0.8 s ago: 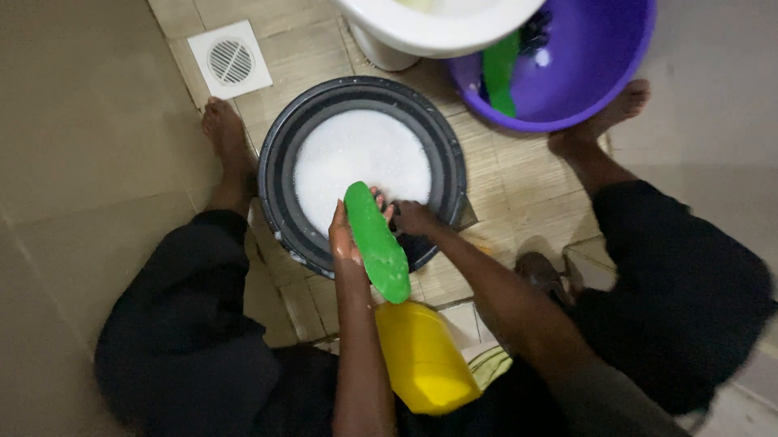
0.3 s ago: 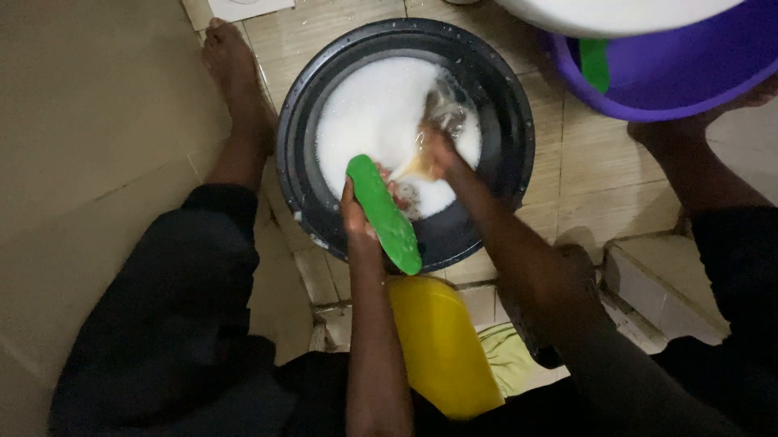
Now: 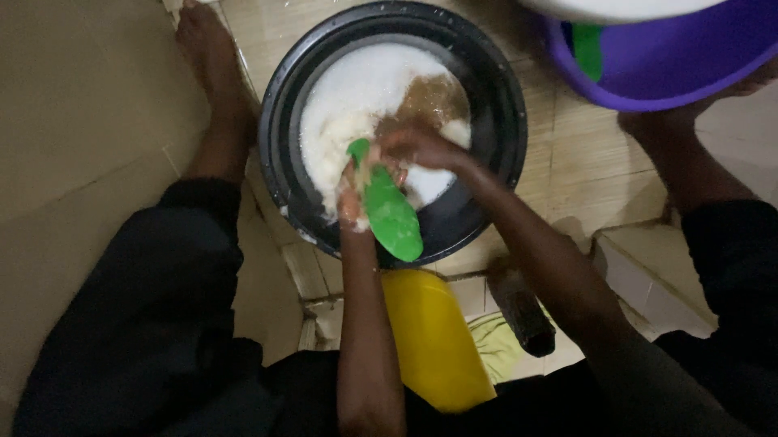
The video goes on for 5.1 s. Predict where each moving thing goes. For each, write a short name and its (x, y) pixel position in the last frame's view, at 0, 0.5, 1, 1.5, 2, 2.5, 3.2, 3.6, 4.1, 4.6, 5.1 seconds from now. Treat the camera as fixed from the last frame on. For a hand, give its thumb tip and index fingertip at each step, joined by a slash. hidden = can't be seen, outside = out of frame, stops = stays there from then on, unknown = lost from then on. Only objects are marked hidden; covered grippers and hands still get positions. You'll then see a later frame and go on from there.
green shoe insole: (385, 204) (373, 190) (371, 176) (364, 173) (379, 180) (385, 194) (360, 157) (335, 166) (333, 173) (354, 164) (368, 176)
left hand: (353, 163)/(376, 151) (348, 162)/(363, 151) (343, 151)/(369, 138) (328, 162)/(356, 146) (357, 158)/(361, 162) (343, 151)/(377, 148) (344, 144)/(358, 126) (328, 144)/(334, 141) (320, 155)/(328, 152) (283, 108)/(290, 108) (240, 64)/(260, 68)
right hand: (383, 155)/(382, 158) (415, 172)/(394, 168) (429, 73)/(417, 68) (395, 178)/(379, 179) (422, 128)/(406, 132) (418, 86)/(406, 74) (409, 133)/(401, 111) (434, 144)/(400, 132) (430, 98)/(423, 84) (365, 198)/(341, 210) (355, 267)/(350, 247)

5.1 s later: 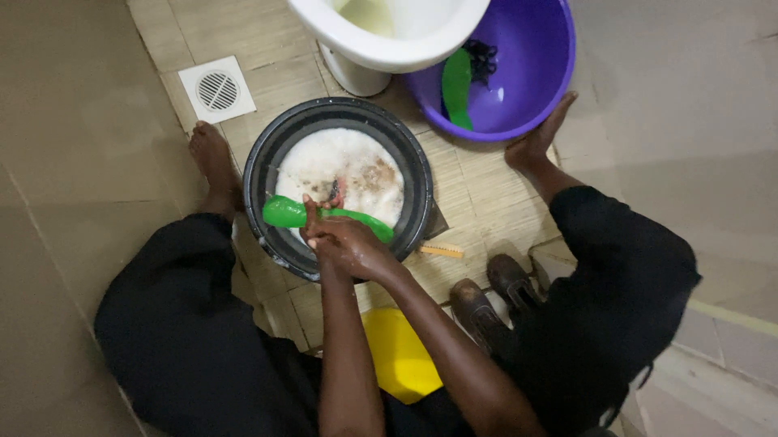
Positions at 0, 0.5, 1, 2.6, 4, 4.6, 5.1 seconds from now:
green shoe insole: (328, 217) (308, 201) (297, 206) (302, 201) (475, 95) stops
black scrub brush with pink bristles: (337, 192) (337, 192) (337, 192) (337, 192) hidden hidden (366, 188)
left hand: (231, 144)/(245, 151) (314, 178)/(313, 185) (205, 122)/(198, 113) (304, 179)/(303, 190) (322, 205)/(326, 220) (255, 167)/(246, 171) (313, 193)/(358, 201)
right hand: (311, 243)/(308, 236) (349, 262)/(344, 255) (319, 247)/(325, 236) (340, 263)/(338, 256) (347, 211)/(344, 206) (360, 219)/(353, 218) (359, 202)/(364, 173)

